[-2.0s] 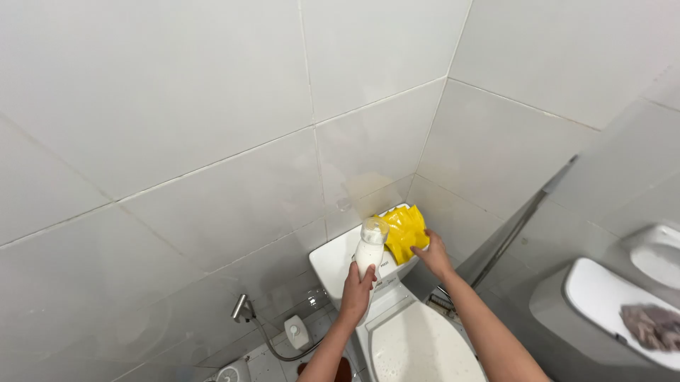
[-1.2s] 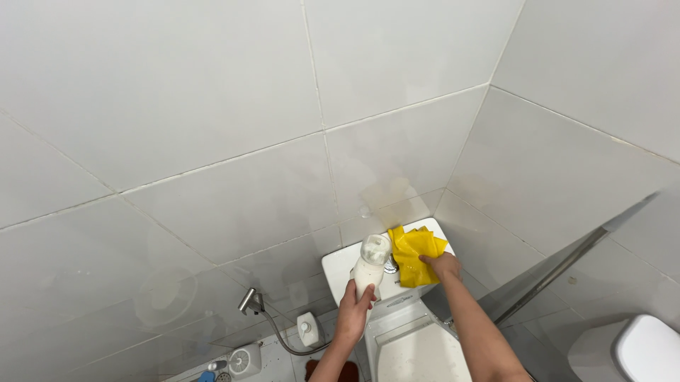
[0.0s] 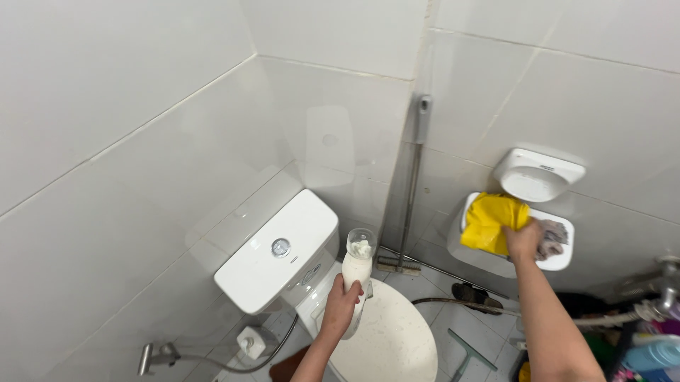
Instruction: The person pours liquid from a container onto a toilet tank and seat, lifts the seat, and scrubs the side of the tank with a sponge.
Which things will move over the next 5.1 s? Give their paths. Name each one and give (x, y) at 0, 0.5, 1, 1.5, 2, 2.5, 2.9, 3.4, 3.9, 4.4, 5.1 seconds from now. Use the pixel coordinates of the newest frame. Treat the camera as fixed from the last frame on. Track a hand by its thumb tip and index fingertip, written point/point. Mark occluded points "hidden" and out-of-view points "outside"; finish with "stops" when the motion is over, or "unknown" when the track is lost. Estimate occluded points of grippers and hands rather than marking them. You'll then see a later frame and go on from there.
white detergent bottle: (355, 284) (320, 272) (272, 302) (247, 303) (229, 274) (237, 261) (236, 253) (229, 252) (234, 250) (236, 244) (238, 240)
clear plastic bottle cap: (361, 242) (329, 237) (287, 248) (284, 273) (331, 284) (356, 270) (351, 260) (355, 260) (357, 263) stops
left hand: (358, 282)/(357, 283) (328, 278)/(323, 282) (282, 299)/(282, 299) (264, 304)/(262, 302) (265, 267)/(251, 258) (274, 243)/(256, 242) (271, 238)/(257, 235) (269, 239)/(254, 235) (274, 239)/(258, 234) (276, 237)/(261, 230) (279, 234)/(264, 228)
right hand: (502, 227)/(535, 217) (376, 214)/(372, 213) (269, 259)/(288, 248) (283, 296)/(268, 278) (327, 300)/(324, 275) (353, 282)/(351, 258) (347, 273)/(346, 251) (352, 273)/(349, 250) stops

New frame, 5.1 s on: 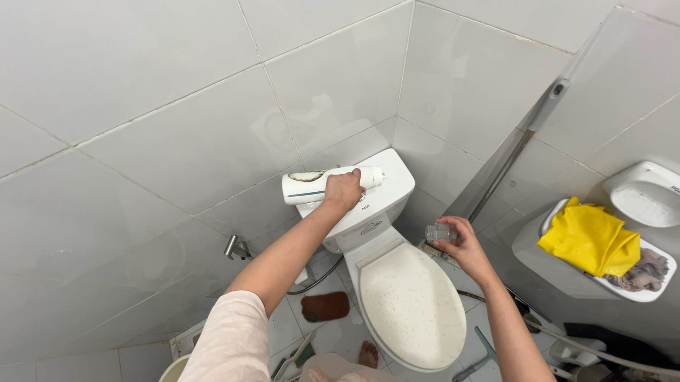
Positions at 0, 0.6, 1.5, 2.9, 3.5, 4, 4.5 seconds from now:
white detergent bottle: (329, 184) (326, 179) (274, 212) (305, 227) (305, 240) (306, 222) (330, 243)
clear plastic bottle cap: (439, 233) (440, 235) (409, 241) (438, 272) (426, 309) (436, 370) outside
left hand: (365, 189)/(354, 180) (362, 176)/(348, 168) (309, 199)/(294, 193) (340, 224)/(328, 215) (340, 242)/(330, 232) (343, 225)/(332, 213) (368, 251)/(358, 237)
right hand: (435, 242)/(437, 222) (436, 244)/(439, 223) (405, 253)/(404, 232) (431, 282)/(433, 261) (415, 319)/(422, 298) (423, 378)/(434, 355) outside

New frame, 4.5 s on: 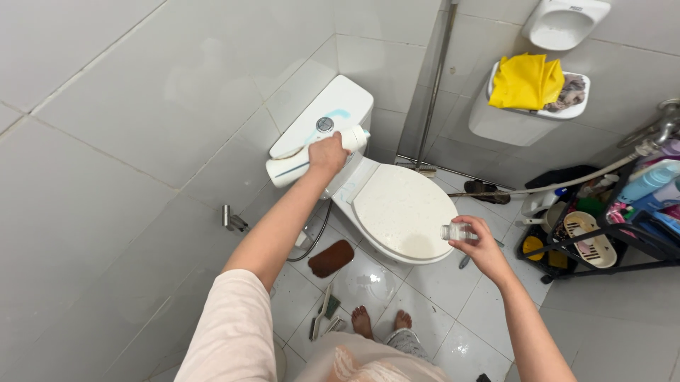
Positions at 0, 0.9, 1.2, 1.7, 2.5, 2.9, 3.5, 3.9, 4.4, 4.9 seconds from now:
white detergent bottle: (313, 158) (374, 192) (361, 183) (371, 192) (390, 197) (431, 213) (473, 247) (483, 255) (470, 266) (470, 263)
clear plastic bottle cap: (457, 232) (510, 253) (526, 262) (525, 256) (509, 255) (480, 262) (484, 282) (492, 286) (482, 295) (482, 289)
left hand: (349, 151)/(336, 143) (409, 194)/(398, 183) (398, 182)/(386, 173) (406, 193)/(395, 184) (409, 184)/(393, 185) (441, 211)/(438, 209) (490, 249)/(480, 254) (436, 258)/(439, 263) (431, 250)/(429, 252) (431, 256)/(431, 256)
right hand: (449, 242)/(451, 221) (503, 264)/(507, 243) (519, 272)/(521, 252) (519, 267)/(522, 246) (501, 263)/(500, 244) (468, 245)/(467, 239) (480, 261)/(474, 253) (485, 264)/(484, 260) (475, 275)/(474, 273) (473, 269)/(474, 267)

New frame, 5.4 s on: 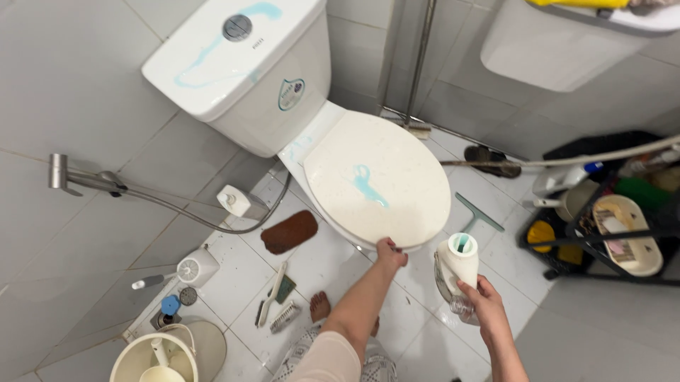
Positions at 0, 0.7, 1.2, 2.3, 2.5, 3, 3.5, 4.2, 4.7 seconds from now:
white detergent bottle: (457, 272) (477, 286) (424, 247) (339, 178) (326, 159) (234, 121) (150, 106) (160, 122) (157, 129)
clear plastic bottle cap: (465, 311) (491, 338) (440, 300) (361, 234) (344, 221) (380, 219) (370, 234) (383, 236) (381, 236)
white toilet seat with lid: (376, 178) (371, 147) (309, 77) (287, 69) stops
left hand: (393, 238)/(390, 241) (359, 198)/(363, 202) (256, 118)/(278, 125) (349, 187)/(356, 205) (330, 158)/(343, 169) (263, 117)/(259, 120) (210, 112)/(189, 105) (217, 129)/(202, 124) (215, 136)/(199, 131)
right hand: (460, 282)/(461, 279) (483, 302)/(484, 297) (429, 261)/(434, 254) (355, 196)/(354, 191) (336, 186)/(339, 170) (368, 177)/(357, 167) (357, 199)/(346, 191) (371, 200)/(358, 194) (371, 200)/(358, 196)

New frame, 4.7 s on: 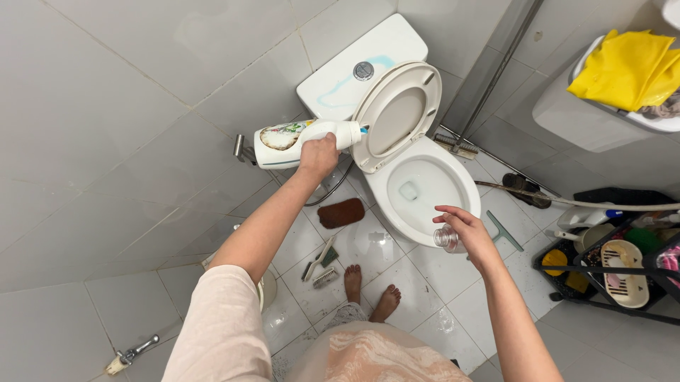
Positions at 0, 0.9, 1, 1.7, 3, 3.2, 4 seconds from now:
white detergent bottle: (304, 142) (346, 134) (353, 132) (427, 139) (400, 122) (421, 131) (443, 157)
clear plastic bottle cap: (448, 239) (466, 259) (469, 262) (504, 306) (501, 317) (510, 328) (518, 341)
left hand: (338, 151)/(329, 146) (381, 138)/(368, 132) (387, 137)/(375, 131) (460, 153)/(450, 143) (435, 133)/(425, 123) (454, 143)/(446, 134) (473, 178)/(465, 169)
right hand: (446, 215)/(436, 210) (466, 234)/(456, 227) (470, 238)/(460, 230) (511, 282)/(501, 271) (508, 292)/(497, 282) (519, 302)/(507, 292) (526, 317)/(514, 304)

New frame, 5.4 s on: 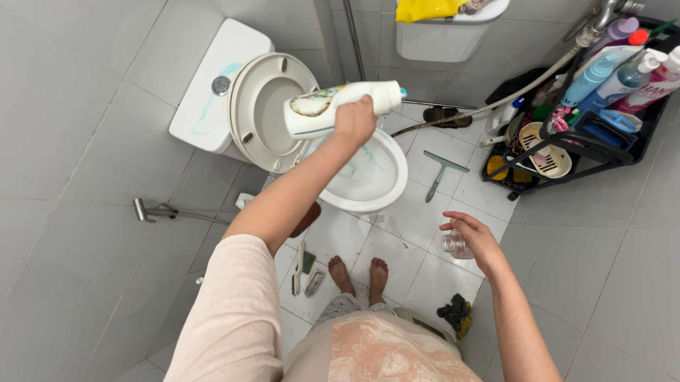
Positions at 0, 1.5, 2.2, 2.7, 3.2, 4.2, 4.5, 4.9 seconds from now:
white detergent bottle: (340, 109) (219, 179) (239, 170) (227, 195) (223, 225) (229, 254) (233, 256) (238, 267)
clear plastic bottle cap: (457, 245) (381, 260) (375, 271) (357, 262) (343, 263) (343, 251) (346, 251) (295, 249)
left hand: (374, 113)/(365, 108) (252, 170)/(237, 168) (249, 177)/(245, 158) (230, 201)/(235, 189) (225, 231)/(231, 221) (233, 252)/(237, 245) (240, 258)/(242, 256) (246, 271)/(247, 261)
right hand: (454, 221)/(444, 216) (372, 239)/(364, 233) (368, 247)/(361, 245) (352, 238)/(347, 244) (335, 257)/(337, 236) (342, 237)/(344, 236) (345, 241)/(349, 240) (289, 255)/(295, 230)

